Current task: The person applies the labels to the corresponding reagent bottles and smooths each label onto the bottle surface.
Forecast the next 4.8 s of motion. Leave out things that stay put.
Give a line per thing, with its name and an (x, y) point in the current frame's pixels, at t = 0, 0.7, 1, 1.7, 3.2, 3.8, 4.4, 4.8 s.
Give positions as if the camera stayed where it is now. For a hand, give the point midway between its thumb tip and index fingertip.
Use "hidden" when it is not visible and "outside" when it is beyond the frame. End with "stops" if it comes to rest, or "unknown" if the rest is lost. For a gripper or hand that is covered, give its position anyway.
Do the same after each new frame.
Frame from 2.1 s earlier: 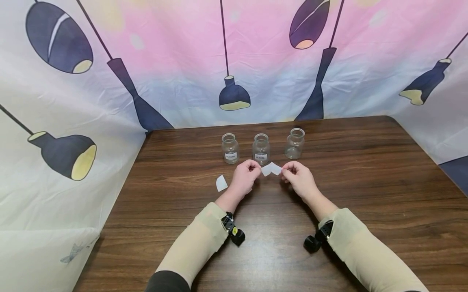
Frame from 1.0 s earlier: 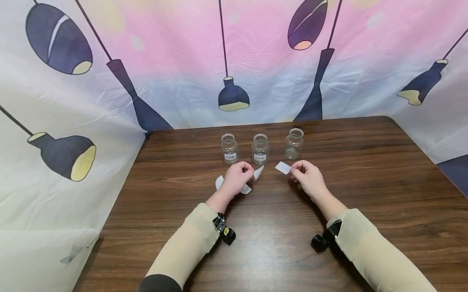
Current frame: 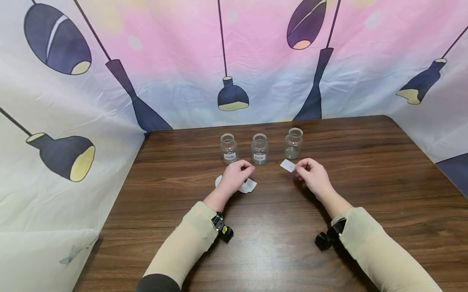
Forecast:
white printed label: (288, 165) (286, 163) (287, 161) (287, 161) (296, 154) (294, 152) stops
left hand: (248, 170) (280, 172) (280, 168) (280, 167) (285, 157) stops
right hand: (291, 168) (288, 166) (287, 167) (282, 167) (297, 157) (296, 153) stops

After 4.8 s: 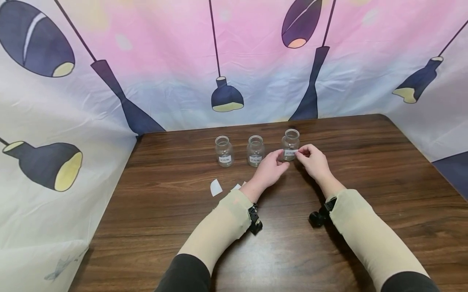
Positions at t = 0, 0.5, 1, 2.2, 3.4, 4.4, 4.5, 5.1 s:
left hand: (281, 156) (277, 149) (278, 145) (279, 142) (276, 144) (278, 148) stops
right hand: (293, 153) (293, 145) (290, 144) (293, 143) (294, 143) (292, 147) stops

